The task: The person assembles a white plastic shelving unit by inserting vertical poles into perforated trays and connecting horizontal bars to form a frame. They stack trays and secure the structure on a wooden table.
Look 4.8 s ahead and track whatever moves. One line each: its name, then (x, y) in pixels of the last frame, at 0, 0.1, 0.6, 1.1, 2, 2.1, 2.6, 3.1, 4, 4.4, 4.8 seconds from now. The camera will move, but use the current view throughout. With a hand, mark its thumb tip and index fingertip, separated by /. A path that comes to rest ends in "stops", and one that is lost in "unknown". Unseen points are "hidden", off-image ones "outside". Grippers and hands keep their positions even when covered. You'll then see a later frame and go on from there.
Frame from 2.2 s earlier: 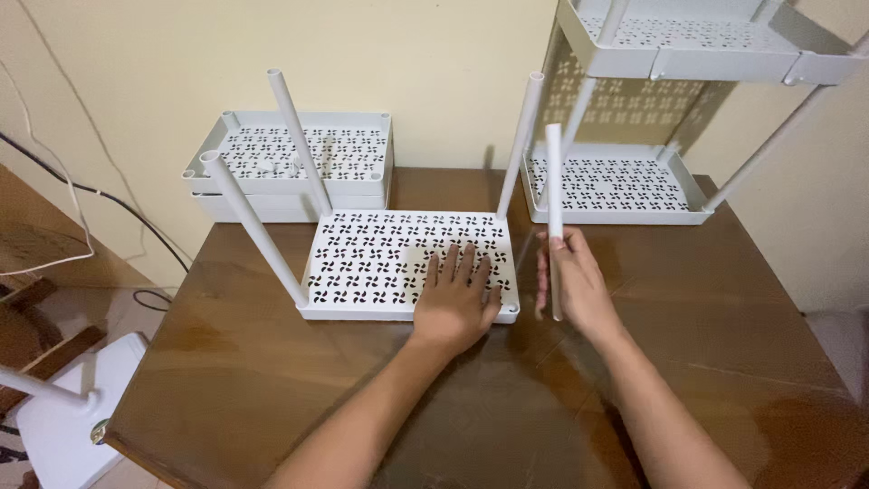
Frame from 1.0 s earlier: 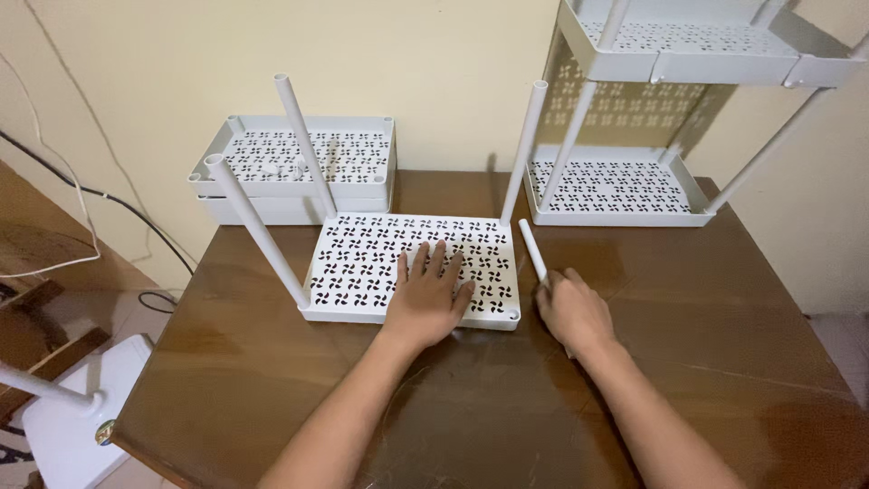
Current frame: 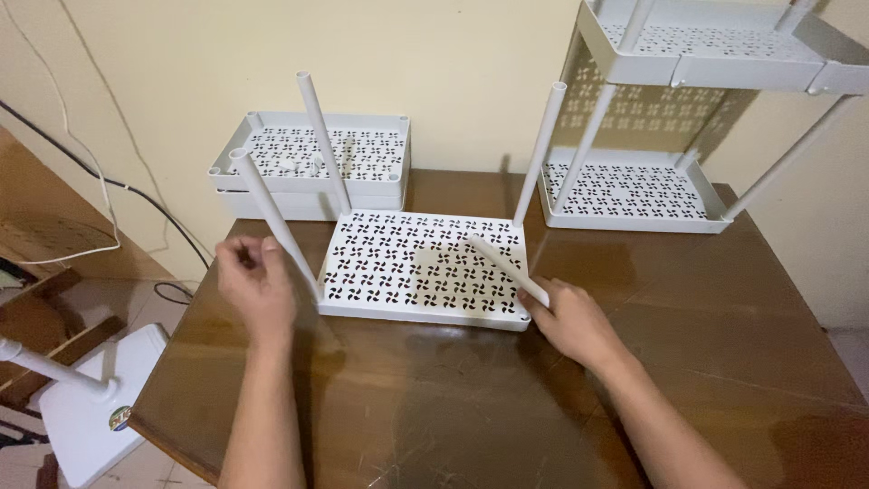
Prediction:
white perforated tray: (425, 268) (425, 268) (423, 258) (357, 238) (171, 303) (165, 310) (174, 318) (198, 308) (446, 297) (394, 256) (411, 194)
white plastic pole: (523, 281) (515, 284) (519, 273) (459, 284) (377, 76) (367, 105) (320, 151) (325, 144) stops
white plastic pole: (539, 153) (539, 153) (539, 153) (539, 153) (539, 153) (539, 153) (539, 153) (315, 178) (604, 203) (567, 241) (543, 254)
left hand: (272, 244)/(267, 247) (286, 252)/(289, 240) (335, 277)/(326, 257) (352, 250)/(322, 228) (93, 313)/(65, 296) (83, 323)/(57, 304) (86, 339)/(65, 322) (119, 324)/(98, 315) (349, 292)/(350, 289) (426, 277)/(375, 220) (437, 207)/(410, 147)
right hand: (523, 299)/(528, 292) (517, 300)/(524, 296) (519, 297)/(525, 307) (459, 303)/(468, 318) (396, 117)/(389, 106) (380, 129)/(378, 121) (331, 159)/(330, 149) (375, 123)/(356, 129) (607, 196)/(611, 175) (583, 231)/(589, 217) (568, 250)/(606, 239)

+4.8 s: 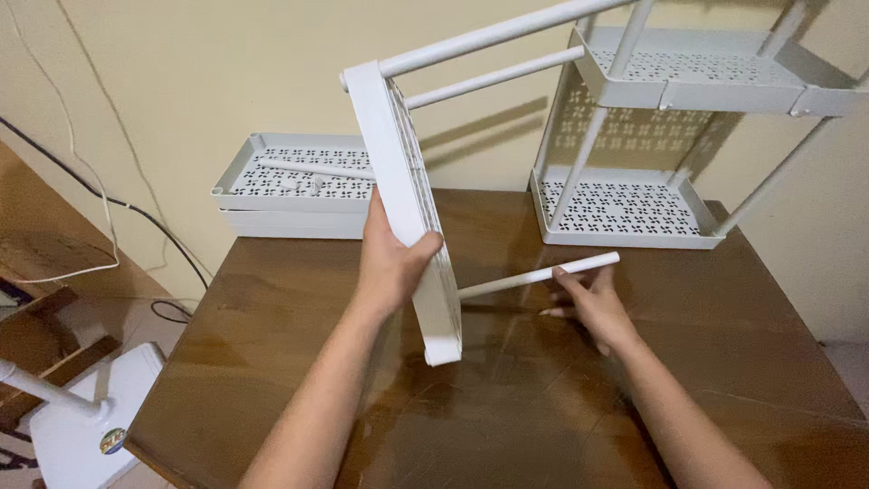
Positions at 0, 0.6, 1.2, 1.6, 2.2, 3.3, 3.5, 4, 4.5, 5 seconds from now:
white perforated tray: (407, 217) (429, 234) (439, 236) (444, 219) (438, 215) (440, 213) (433, 208) (438, 210) (436, 209) (443, 215)
white plastic pole: (539, 276) (552, 323) (546, 336) (546, 320) (549, 323) (546, 326) (545, 317) (546, 319) (544, 325) (544, 300)
left hand: (433, 233)/(406, 174) (443, 209)/(430, 179) (432, 173)/(447, 172) (456, 297)/(459, 295) (461, 290)/(450, 286) (460, 291)/(448, 285) (455, 282)/(441, 273) (460, 287)/(450, 283) (457, 284)/(443, 277) (469, 301)/(455, 292)
right hand: (563, 272)/(600, 260) (512, 343)/(521, 320) (502, 351)/(503, 329) (500, 331)/(515, 322) (486, 334)/(492, 317) (474, 325)/(481, 329) (485, 328)/(481, 308) (481, 328)/(495, 320) (488, 331)/(497, 320) (532, 288)/(525, 274)

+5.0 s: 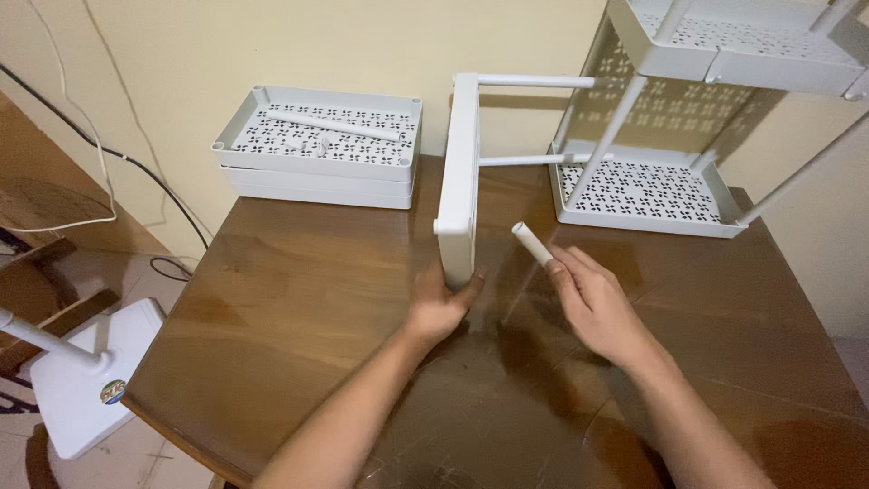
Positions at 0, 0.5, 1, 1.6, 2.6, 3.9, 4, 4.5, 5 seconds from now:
white perforated tray: (459, 183) (459, 186) (459, 186) (459, 186) (459, 186) (457, 192) (446, 192) (406, 188) (392, 219)
white plastic pole: (563, 278) (480, 316) (291, 255) (298, 130) (304, 135) stops
left hand: (481, 276)/(467, 265) (398, 239)/(396, 211) (203, 211)/(212, 207) (236, 125)/(219, 120) (294, 177)/(293, 169) (476, 281)/(468, 268) (469, 282)/(457, 265) (420, 302)/(413, 281) (411, 336)/(402, 307)
right hand: (551, 266)/(543, 250) (469, 282)/(457, 247) (348, 299)/(356, 289) (369, 143)/(395, 125) (323, 201)/(355, 163) (473, 330)/(478, 275) (476, 332)/(476, 279) (507, 311)/(509, 265) (521, 299)/(517, 261)

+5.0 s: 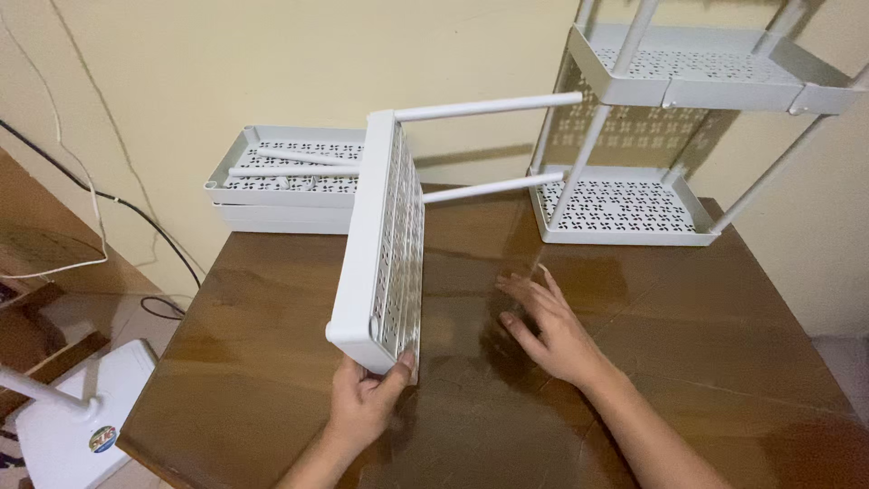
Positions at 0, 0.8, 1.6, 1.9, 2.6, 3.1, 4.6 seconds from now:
white perforated tray: (379, 247) (347, 280) (412, 265) (427, 268) (511, 284) stops
white plastic pole: (487, 106) (487, 106) (507, 301) (530, 265) (482, 192) (308, 153) (314, 197)
left hand: (403, 361)/(393, 332) (382, 420)/(360, 386) (419, 377)/(413, 361) (431, 383)/(396, 318) (455, 311)/(451, 249) (301, 156)/(292, 135) (271, 192)/(277, 182)
right hand: (507, 318)/(501, 282) (559, 246)/(575, 211) (517, 305)/(511, 290) (553, 280)/(548, 269) (519, 251)/(500, 228) (375, 207)/(371, 171) (354, 197)/(366, 191)

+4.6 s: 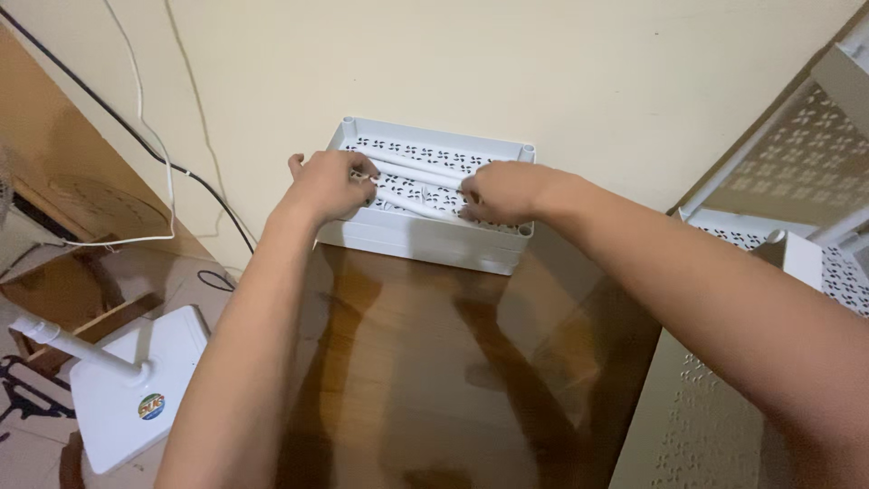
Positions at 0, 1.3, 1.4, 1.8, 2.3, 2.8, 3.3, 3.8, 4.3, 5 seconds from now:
white perforated tray: (720, 387) (720, 387) (720, 387) (720, 387) (720, 387) (618, 389) (513, 391) (514, 392) (573, 406) (785, 352)
white plastic pole: (414, 206) (432, 179) (442, 181) (419, 174) stops
white plastic pole: hidden hidden hidden hidden hidden hidden (853, 457) (848, 465) outside outside
left hand: (366, 193)/(371, 181) (378, 169)/(381, 163) (390, 172)/(394, 165) (501, 265)/(515, 258) (665, 338)/(651, 300) (619, 385)/(600, 346) (567, 346)/(569, 331) (551, 342)/(567, 333) (569, 301)/(591, 289) outside/(844, 238)
right hand: (466, 214)/(477, 206) (510, 205)/(508, 199) (510, 222)/(497, 202) (590, 288)/(567, 240) (796, 365)/(811, 301) (672, 442)/(649, 349) (632, 356)/(621, 318) (654, 362)/(657, 344) (742, 343)/(730, 322) outside

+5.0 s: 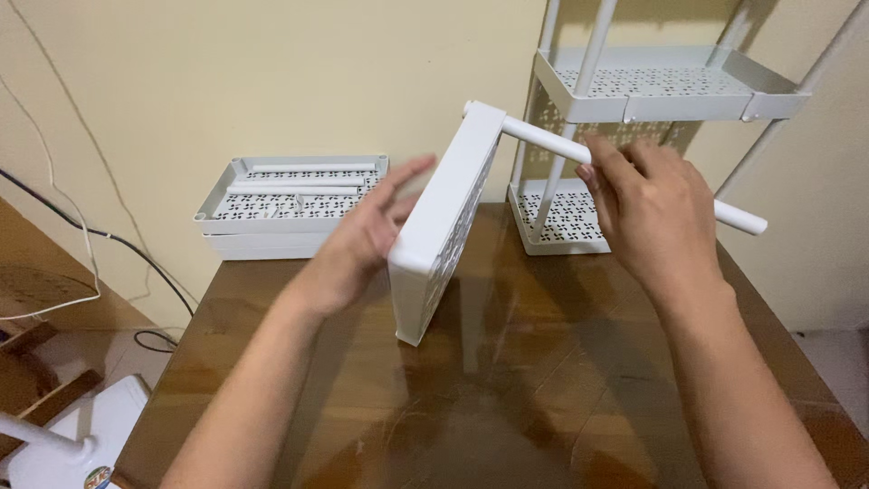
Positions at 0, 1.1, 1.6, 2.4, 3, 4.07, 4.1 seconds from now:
white perforated tray: (441, 221) (458, 217) (458, 221) (458, 224) (455, 221) (447, 260) (448, 261)
white plastic pole: (633, 175) (565, 274) (524, 306) (552, 319) (551, 307) (565, 286) (563, 286)
left hand: (406, 227)/(439, 153) (466, 256)/(449, 222) (465, 276)/(446, 241) (471, 286)/(456, 273) (459, 275)/(452, 271) (509, 337)/(484, 294) (514, 344)/(485, 297)
right hand: (582, 170)/(592, 143) (533, 286)/(534, 266) (485, 298)/(503, 321) (509, 309)/(509, 306) (489, 322)/(501, 275) (564, 257)/(543, 246) (561, 259)/(540, 248)

